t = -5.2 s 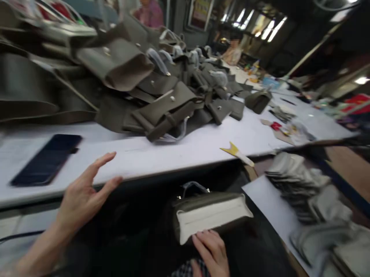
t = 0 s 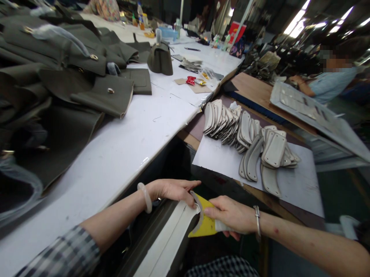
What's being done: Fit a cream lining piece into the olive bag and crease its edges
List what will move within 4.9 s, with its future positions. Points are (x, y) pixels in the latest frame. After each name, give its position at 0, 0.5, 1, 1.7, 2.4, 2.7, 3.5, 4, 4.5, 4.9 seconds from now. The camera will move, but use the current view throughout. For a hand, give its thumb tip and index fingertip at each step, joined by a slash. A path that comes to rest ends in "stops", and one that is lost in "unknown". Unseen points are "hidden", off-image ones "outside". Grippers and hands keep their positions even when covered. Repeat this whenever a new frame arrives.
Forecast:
olive bag with cream lining: (162, 237) (162, 232) (160, 235) (159, 256) (161, 246) (163, 242) (161, 251) (161, 256) (165, 251) (164, 251)
yellow forked creasing tool: (209, 220) (204, 221) (198, 223) (210, 260) (194, 199) (187, 196) (169, 190) (203, 197) (188, 182) (189, 183)
left hand: (196, 209)/(201, 182) (194, 209)/(201, 182) (190, 208)/(203, 181) (182, 195)/(185, 186) (180, 198)/(186, 192) (179, 197)/(187, 191) (180, 199)/(183, 204) (179, 197)/(181, 199) (176, 197)/(166, 176) (177, 197)/(179, 184)
right hand: (205, 210)/(209, 220) (202, 213)/(207, 227) (200, 212)/(203, 225) (203, 227)/(202, 251) (184, 186)/(177, 203) unknown

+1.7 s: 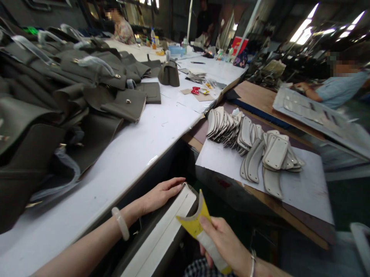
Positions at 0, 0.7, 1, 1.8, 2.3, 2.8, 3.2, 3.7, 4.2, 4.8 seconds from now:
olive bag with cream lining: (164, 231) (166, 226) (167, 220) (165, 228) (166, 232) (168, 229) (168, 227) (165, 232) (162, 239) (159, 250)
yellow forked creasing tool: (203, 231) (194, 189) (188, 187) (173, 180) (201, 187) (189, 175) (190, 175) (193, 179) (196, 182) (199, 201)
left hand: (184, 184)/(187, 179) (182, 187)/(188, 185) (181, 186)/(189, 183) (182, 188)/(185, 194) (182, 187)/(183, 190) (179, 187)/(171, 171) (180, 186)/(182, 178) (181, 187)/(185, 185) stops
right hand: (200, 209)/(200, 233) (186, 180)/(180, 195) unknown

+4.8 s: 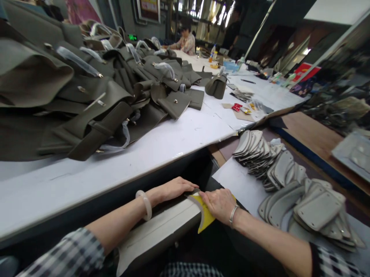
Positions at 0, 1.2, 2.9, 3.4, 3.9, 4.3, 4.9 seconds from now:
olive bag with cream lining: (160, 232) (164, 225) (177, 217) (172, 218) (167, 219) (157, 223) (158, 223)
yellow forked creasing tool: (208, 211) (202, 182) (124, 219) (117, 225) (117, 226) (119, 223) (124, 220)
left hand: (194, 189)/(200, 189) (194, 190)/(202, 193) (137, 212)/(148, 215) unknown
right hand: (201, 193)/(208, 206) (199, 191)/(196, 187) (100, 226)/(124, 215) (90, 249)/(113, 225) (91, 252)/(112, 227) (92, 251)/(112, 227) (96, 247)/(117, 225)

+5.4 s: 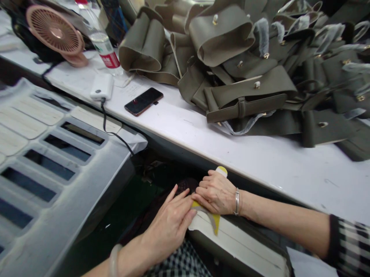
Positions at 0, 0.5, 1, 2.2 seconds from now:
olive bag with cream lining: (237, 245) (237, 259) (239, 262) (238, 250)
yellow forked creasing tool: (212, 205) (213, 211) (220, 216) (208, 188)
left hand: (193, 212)/(198, 209) (195, 208)/(203, 210) (197, 209)/(204, 200) (200, 208)/(208, 201)
right hand: (192, 197)/(203, 197) (197, 200)/(207, 203) (207, 202)/(218, 207) (201, 203)/(198, 197)

